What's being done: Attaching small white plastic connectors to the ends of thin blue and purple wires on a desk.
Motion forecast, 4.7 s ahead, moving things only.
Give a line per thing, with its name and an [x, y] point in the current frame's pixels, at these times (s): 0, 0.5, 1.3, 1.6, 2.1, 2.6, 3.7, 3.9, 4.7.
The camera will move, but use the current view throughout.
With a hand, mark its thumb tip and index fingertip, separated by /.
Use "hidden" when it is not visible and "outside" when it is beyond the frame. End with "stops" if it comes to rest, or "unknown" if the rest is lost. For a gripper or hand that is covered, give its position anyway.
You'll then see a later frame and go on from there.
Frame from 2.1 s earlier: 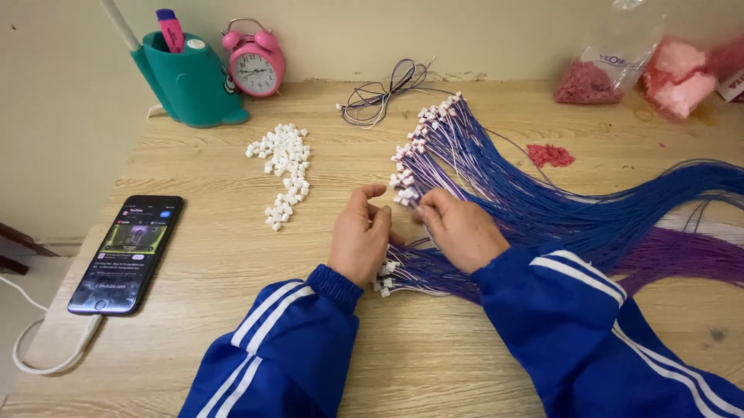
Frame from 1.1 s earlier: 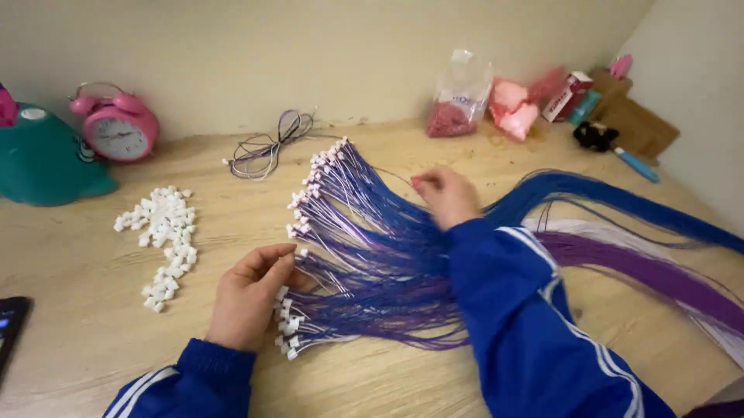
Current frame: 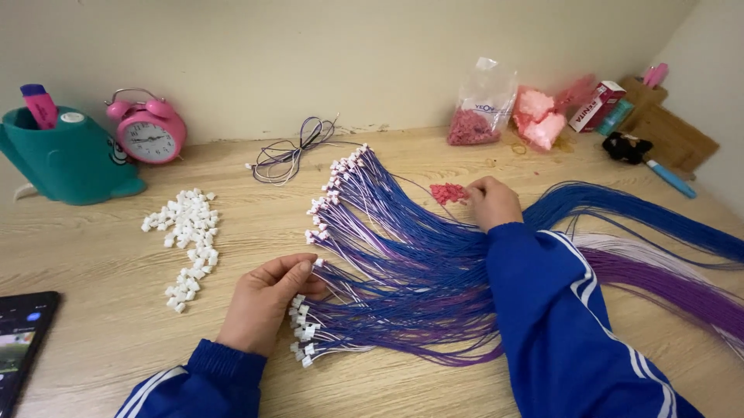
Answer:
tiny red plastic clip: hidden [368, 222] [319, 271] [320, 270] [316, 268] [317, 267] hidden hidden hidden
left hand: [309, 266]/[315, 258] [311, 265]/[316, 254] [314, 263]/[317, 254] [314, 262]/[319, 252] [316, 262]/[315, 253] [315, 263]/[312, 253] [312, 266]/[309, 247] stops
right hand: [470, 189]/[468, 192] [374, 235]/[370, 224] [324, 279]/[313, 264] [327, 279]/[314, 264] [321, 273]/[316, 262] [318, 276]/[316, 262] [317, 277]/[314, 267] [315, 281]/[314, 268] [319, 275]/[312, 266]

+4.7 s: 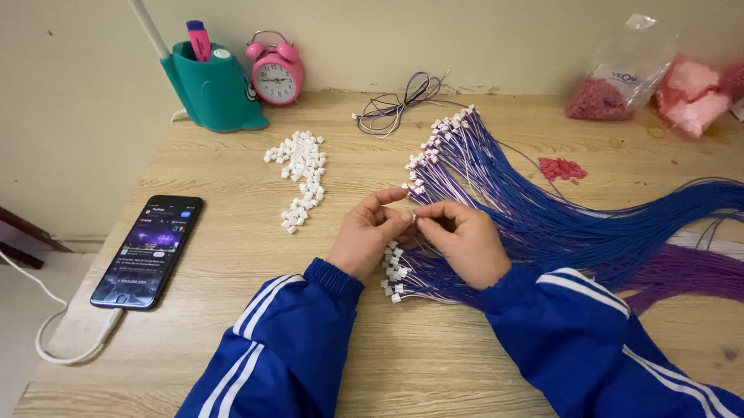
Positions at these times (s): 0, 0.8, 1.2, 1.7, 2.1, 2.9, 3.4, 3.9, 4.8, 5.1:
tiny red plastic clip: hidden hidden hidden hidden hidden [481, 172] [425, 221] [415, 224] hidden hidden
left hand: [413, 216]/[407, 193] [406, 211]/[406, 201] [413, 217]/[412, 214] [407, 219]/[413, 212] [406, 218]/[414, 214] [414, 219]/[417, 212] [413, 215]/[416, 211] [414, 213]/[408, 201] stops
right hand: [416, 225]/[410, 215] [420, 234]/[413, 238] [419, 232]/[418, 232] [576, 177]/[580, 175] [567, 179]/[577, 180] [485, 181]/[481, 173] [429, 232]/[427, 215] [418, 231]/[418, 222] [415, 226]/[417, 217] [417, 225]/[415, 217]

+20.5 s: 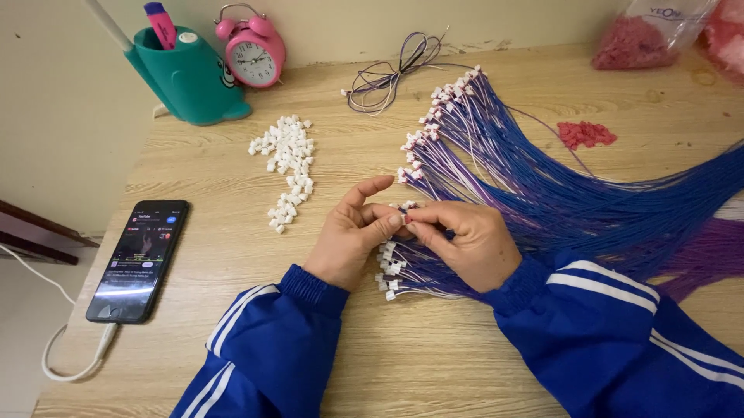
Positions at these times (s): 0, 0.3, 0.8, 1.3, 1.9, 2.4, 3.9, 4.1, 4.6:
thin wires with white connector: [403, 218] [402, 217] [402, 216] [403, 220] [402, 219] [402, 222] [406, 218] [407, 212] [410, 203]
left hand: [402, 219]/[391, 180] [399, 216]/[391, 180] [399, 214]/[389, 179] [402, 219]/[391, 181] [402, 220]/[391, 179] [404, 222]/[392, 181] [406, 218]/[396, 180] [408, 215]/[394, 179] [388, 206]/[388, 178]
right hand: [412, 222]/[403, 217] [413, 225]/[403, 213] [414, 226]/[408, 214] [413, 225]/[403, 215] [411, 227]/[402, 216] [410, 225]/[398, 214] [413, 220]/[411, 215] [414, 215]/[411, 212] [412, 242]/[404, 236]

